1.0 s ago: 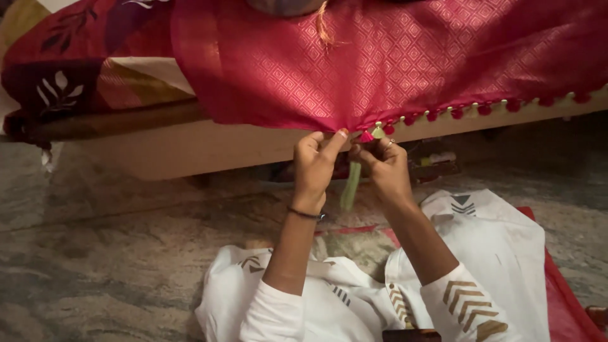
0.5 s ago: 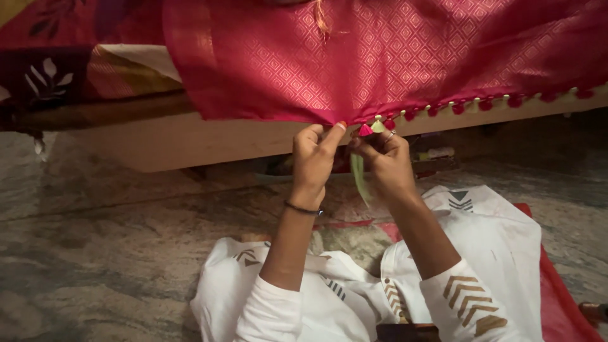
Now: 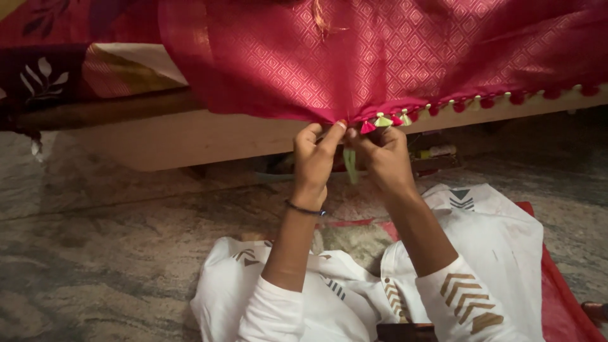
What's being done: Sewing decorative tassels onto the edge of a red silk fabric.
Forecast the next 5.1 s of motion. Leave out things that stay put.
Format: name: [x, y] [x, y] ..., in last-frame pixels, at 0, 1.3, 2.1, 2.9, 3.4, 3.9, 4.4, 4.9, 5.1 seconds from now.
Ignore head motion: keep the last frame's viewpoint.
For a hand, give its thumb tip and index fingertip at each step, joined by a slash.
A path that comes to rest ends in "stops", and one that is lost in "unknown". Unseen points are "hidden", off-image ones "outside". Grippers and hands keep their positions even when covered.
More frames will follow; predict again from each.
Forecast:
light green thread bundle: [350, 163] [350, 170] [354, 176] [351, 129] [366, 97] [341, 161] [338, 173] [339, 131] [328, 135]
red silk fabric with tassels: [366, 57] [370, 55] [381, 53] [357, 54] [343, 58] [371, 54] [365, 55] [323, 76] [319, 77]
left hand: [341, 123]/[346, 131] [343, 122]/[344, 127] [355, 134]/[359, 125] [337, 119]/[361, 115] [345, 126]/[351, 113] [335, 129]/[324, 141] [333, 130]/[337, 123] [336, 99]/[339, 112] [329, 100]/[332, 112]
right hand: [354, 131]/[350, 133] [361, 130]/[376, 113] [368, 123]/[370, 112] unknown

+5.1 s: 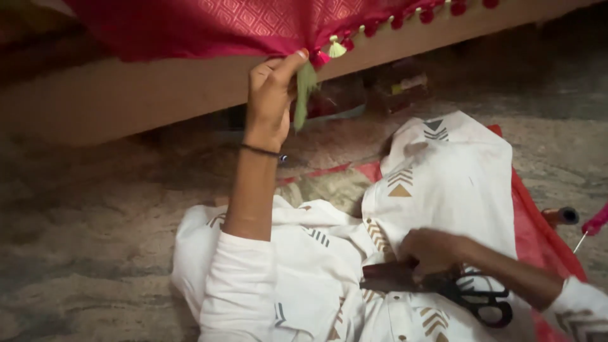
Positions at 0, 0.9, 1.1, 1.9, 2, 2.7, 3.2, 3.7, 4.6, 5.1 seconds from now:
light green thread bundle: [304, 93] [309, 115] [320, 109] [324, 122] [321, 119] [322, 132] [322, 140] [320, 122] [315, 128] [312, 122]
dark brown comb: [397, 274] [336, 108] [325, 87] [370, 295] stops
red silk fabric with tassels: [285, 24] outside outside outside outside outside stops
left hand: [300, 52]/[305, 66] [307, 72]/[314, 85] [314, 74]/[315, 87] [321, 106]/[325, 108] [315, 104]/[318, 110] [320, 95]/[325, 97] [319, 96]/[319, 99] [318, 101]/[317, 99] [310, 98]/[308, 94] [308, 100]/[307, 97]
right hand: [419, 268]/[409, 258] [383, 113]/[372, 104] [377, 86]/[358, 78] [320, 83]/[319, 97] [316, 89]/[316, 102] [334, 5]/outside [334, 11]/[335, 13] [384, 9]/[381, 8] [396, 113]/[394, 116] unknown

